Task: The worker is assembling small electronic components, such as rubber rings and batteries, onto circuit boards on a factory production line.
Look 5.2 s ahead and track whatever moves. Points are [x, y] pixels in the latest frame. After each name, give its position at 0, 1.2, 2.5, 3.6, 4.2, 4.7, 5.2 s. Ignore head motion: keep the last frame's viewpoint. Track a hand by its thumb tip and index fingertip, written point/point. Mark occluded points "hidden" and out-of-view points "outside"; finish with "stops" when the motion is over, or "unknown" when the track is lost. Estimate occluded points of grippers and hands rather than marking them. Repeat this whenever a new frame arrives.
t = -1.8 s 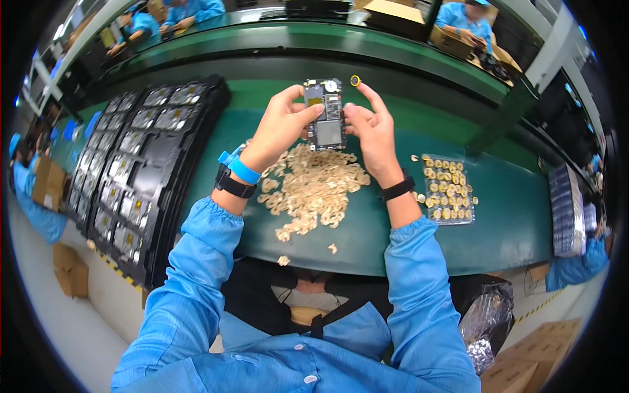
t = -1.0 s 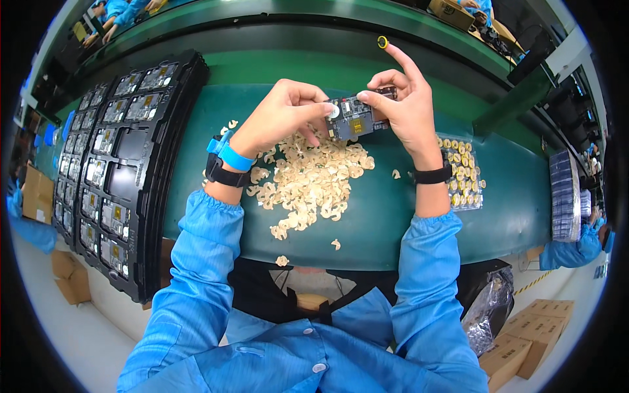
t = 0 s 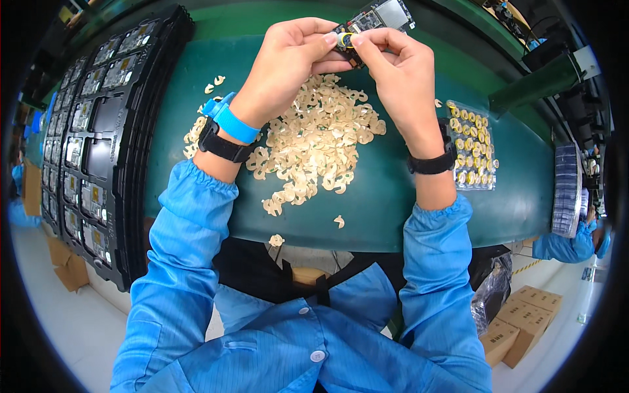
black circuit board: [374, 28] [352, 24] [365, 12] [363, 36] [363, 19] stops
yellow rubber ring: [346, 40] [353, 27] [344, 25] [349, 52] [343, 42] [344, 41] [344, 36]
left hand: [335, 35]/[347, 32] [330, 30]/[338, 23] [340, 31]/[341, 30] [339, 55]/[340, 51] [333, 39]/[342, 20] [339, 40]/[346, 20] [342, 38]/[345, 16]
right hand: [360, 39]/[356, 46] [368, 35]/[358, 33] [360, 38]/[365, 21] [362, 54]/[364, 49] [356, 42]/[355, 46] [354, 41]/[353, 46] [354, 40]/[354, 40]

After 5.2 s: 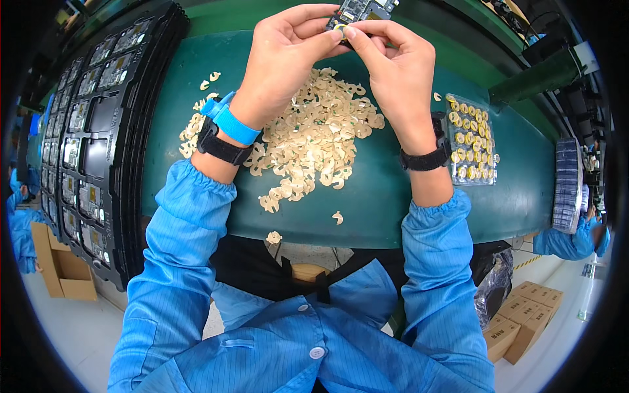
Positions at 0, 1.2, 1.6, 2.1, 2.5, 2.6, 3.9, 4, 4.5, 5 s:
black circuit board: [362, 12] [359, 5] outside outside outside [326, 6] [396, 4] stops
yellow rubber ring: [340, 29] hidden hidden [328, 15] hidden hidden [384, 11] stops
left hand: [338, 31]/[341, 9] [359, 41]/[357, 27] [345, 22]/[341, 9] [337, 26]/[340, 4] [343, 28]/[342, 17] [334, 30]/[325, 21] [295, 32]/[302, 28] [294, 33]/[302, 30] [298, 33]/[306, 32] [347, 45]/[352, 47]
right hand: [350, 33]/[351, 33] [375, 38]/[401, 47] [384, 29]/[379, 29] [375, 29]/[370, 29] [366, 40]/[369, 34] [368, 39]/[366, 37] [457, 164]/[459, 150] [455, 161]/[457, 150] [457, 145]/[457, 139] [355, 37]/[348, 42]

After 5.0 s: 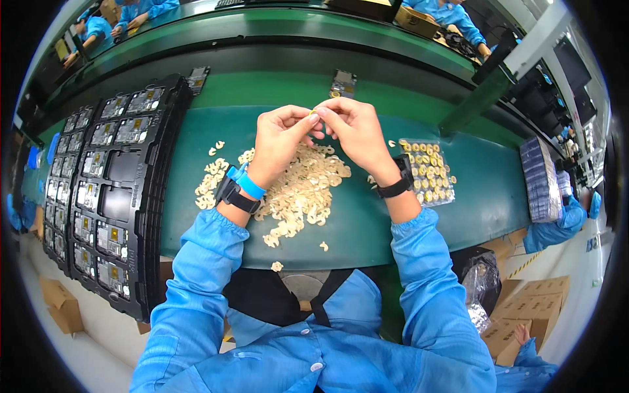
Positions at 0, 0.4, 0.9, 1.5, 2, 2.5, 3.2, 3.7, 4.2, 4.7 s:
black circuit board: [198, 79] [198, 79] [198, 79] [198, 79] [198, 79] [198, 79] [243, 71] [332, 84] [360, 89] [358, 102]
yellow rubber ring: [314, 113] [315, 116] [324, 120] [308, 105] [317, 119] [313, 118] [314, 100] [356, 67] [371, 66] [320, 115]
left hand: [316, 117]/[321, 117] [312, 114]/[317, 118] [321, 119]/[324, 117] [305, 107]/[310, 104] [312, 115]/[319, 124] [308, 117]/[312, 120] [239, 82]/[223, 75] [303, 99]/[304, 90] [311, 111]/[320, 102] [312, 108]/[323, 103]
right hand: [322, 111]/[317, 114] [322, 121]/[319, 119] [330, 124]/[329, 124] [323, 144]/[334, 145] [327, 124]/[327, 120] [322, 120]/[321, 119] [318, 129]/[323, 105] [324, 115]/[358, 75] [337, 108]/[372, 70] [329, 114]/[329, 117]

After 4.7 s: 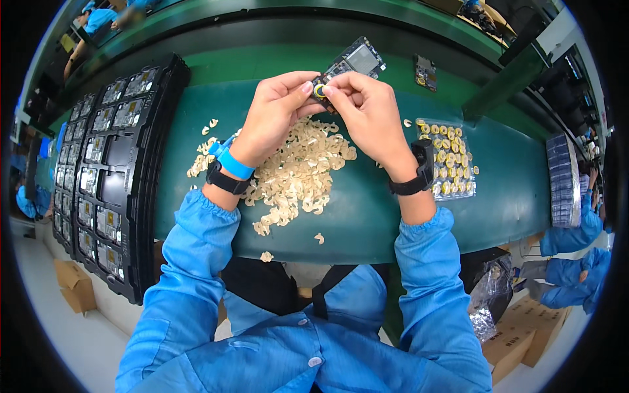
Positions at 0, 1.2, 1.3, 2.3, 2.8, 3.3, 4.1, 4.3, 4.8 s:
black circuit board: [349, 71] [349, 67] [349, 67] [346, 62] [345, 57] [328, 53] [358, 56] stops
yellow rubber ring: [320, 90] [321, 88] [320, 88] [315, 89] [313, 86] [301, 77] [342, 62] stops
yellow rubber ring: hidden hidden hidden hidden hidden hidden hidden [414, 173] [377, 215]
left hand: [310, 82]/[325, 77] [319, 88]/[327, 76] [318, 87]/[326, 75] [311, 85]/[319, 72] [311, 84]/[320, 71] [300, 76]/[307, 65] [283, 73]/[282, 65] [276, 66]/[279, 61] [283, 242]/[288, 236]
right hand: [329, 89]/[331, 92] [328, 89]/[330, 92] [328, 90]/[330, 92] [329, 102]/[326, 89] [329, 99]/[325, 86] [334, 81]/[346, 82] [415, 108]/[413, 118] [422, 174]/[423, 165] [430, 178]/[428, 169]

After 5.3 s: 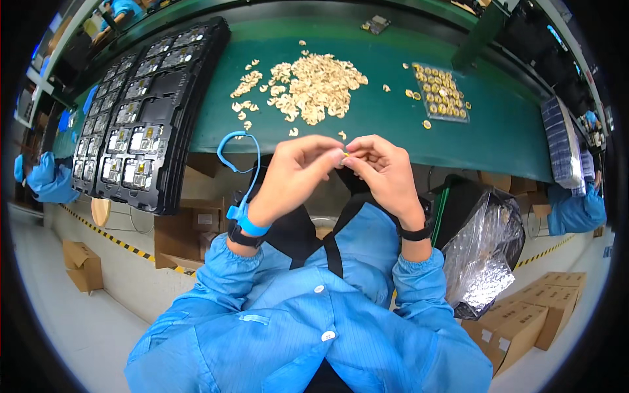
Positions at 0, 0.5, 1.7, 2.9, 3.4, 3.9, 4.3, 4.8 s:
yellow rubber ring: [346, 154] [337, 167] [318, 157] [320, 164] [356, 176] [378, 200] [372, 191] [364, 176]
left hand: [336, 155]/[342, 148] [331, 163]/[335, 157] [314, 160]/[323, 158] [312, 171]/[318, 169] [348, 334]/[374, 326] [400, 378]/[421, 374] [390, 344]/[405, 336] [220, 211]/[220, 201]
right hand: [348, 159]/[347, 148] [348, 176]/[344, 168] [350, 165]/[350, 165] [320, 173]/[320, 166] [358, 179]/[356, 179] [378, 204]/[378, 202] [374, 195]/[373, 194] [367, 177]/[366, 179]

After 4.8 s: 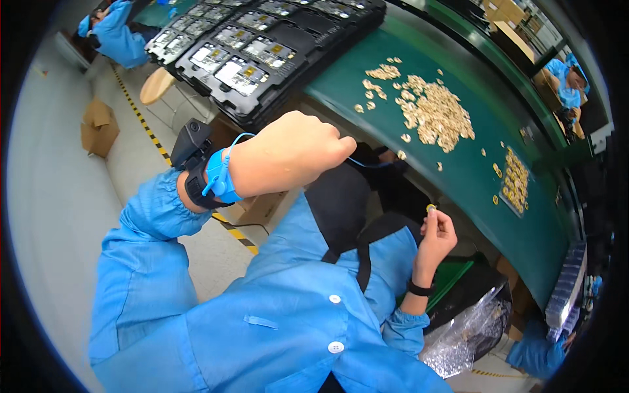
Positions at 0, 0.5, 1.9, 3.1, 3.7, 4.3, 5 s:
black circuit board: [270, 52] [270, 52] [403, 143] [429, 223] [438, 193] [441, 189] [437, 192]
yellow rubber ring: [431, 207] [433, 205] [445, 192] [462, 188] [414, 204] stops
left hand: [321, 156]/[329, 148] [317, 136]/[321, 126] [403, 132]/[403, 112] [405, 215]/[410, 209] [405, 204]/[411, 191] stops
right hand: [433, 210]/[430, 211] [435, 208]/[431, 208] [443, 198]/[445, 193] [440, 220]/[458, 192] [421, 209]/[422, 206] [417, 209]/[420, 210] [417, 206]/[420, 216]

